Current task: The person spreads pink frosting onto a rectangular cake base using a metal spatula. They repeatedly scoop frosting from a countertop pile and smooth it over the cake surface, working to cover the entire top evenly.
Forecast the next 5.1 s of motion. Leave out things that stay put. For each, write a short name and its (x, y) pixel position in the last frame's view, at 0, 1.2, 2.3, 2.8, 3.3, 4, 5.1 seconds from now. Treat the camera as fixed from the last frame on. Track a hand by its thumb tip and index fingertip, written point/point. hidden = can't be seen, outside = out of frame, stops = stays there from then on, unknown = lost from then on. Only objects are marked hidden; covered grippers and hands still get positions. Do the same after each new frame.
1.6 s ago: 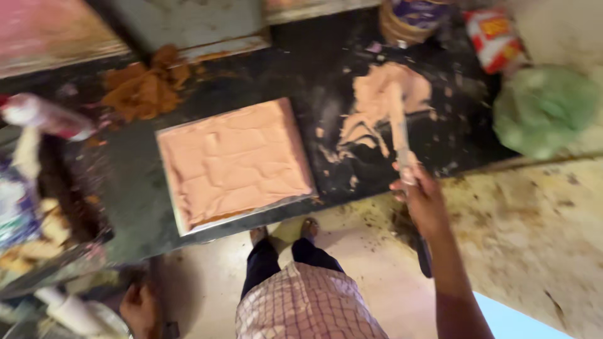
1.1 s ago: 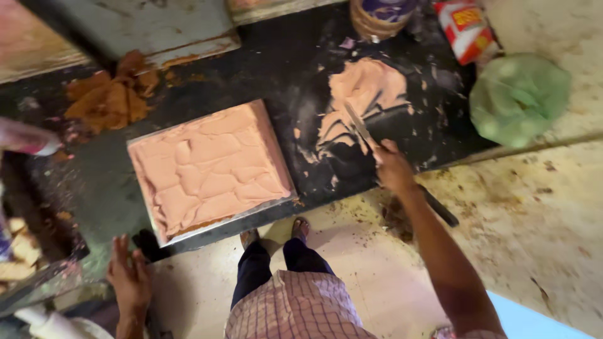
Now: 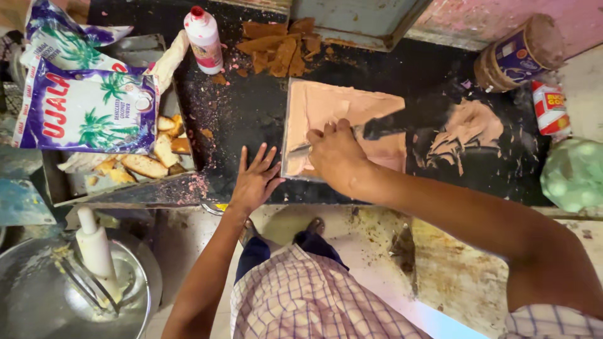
long metal spatula with black handle: (351, 134) (354, 50) (419, 77) (439, 184) (493, 161) (455, 141) (367, 60)
rectangular pink-frosted cake on a board: (347, 128) (347, 128) (343, 129) (337, 150) (362, 128) stops
left hand: (284, 183)/(280, 165) (288, 175)/(284, 159) (279, 192)/(288, 186) (269, 131)/(268, 136) (312, 151)/(303, 132) (296, 152)/(285, 130) (280, 149)/(266, 129)
right hand: (325, 162)/(330, 154) (326, 79)/(329, 77) (417, 83)/(409, 78) (440, 174)/(431, 167) (490, 177)/(493, 161) (465, 155)/(450, 138) (348, 90)/(352, 88)

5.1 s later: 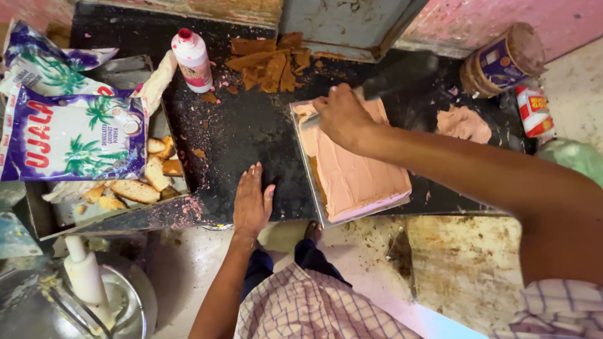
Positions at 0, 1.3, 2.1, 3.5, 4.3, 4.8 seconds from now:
long metal spatula with black handle: (356, 95) (359, 136) (498, 186) (380, 126) (368, 108) (451, 196)
left hand: (272, 185)/(257, 164) (275, 186)/(261, 166) (279, 185)/(268, 165) (314, 209)/(308, 182) (317, 205)/(312, 178) (319, 205)/(316, 178)
right hand: (338, 125)/(342, 122) (350, 157)/(349, 152) (494, 189)/(498, 176) (356, 151)/(357, 145) (357, 131)/(358, 128) (450, 199)/(446, 184)

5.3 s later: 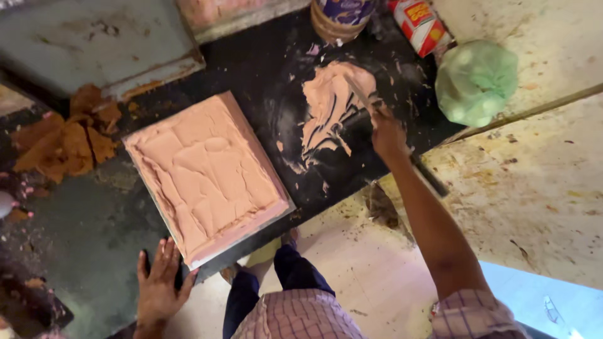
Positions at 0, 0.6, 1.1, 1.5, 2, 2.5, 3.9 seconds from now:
long metal spatula with black handle: (386, 130) (286, 208) (188, 218) (190, 207) (168, 156) (311, 187) (204, 178)
right hand: (378, 131)/(371, 115) (301, 216)/(277, 212) (183, 257)/(187, 245) (187, 250)/(190, 239) (164, 199)/(170, 192) (302, 195)/(288, 184) (187, 222)/(189, 216)

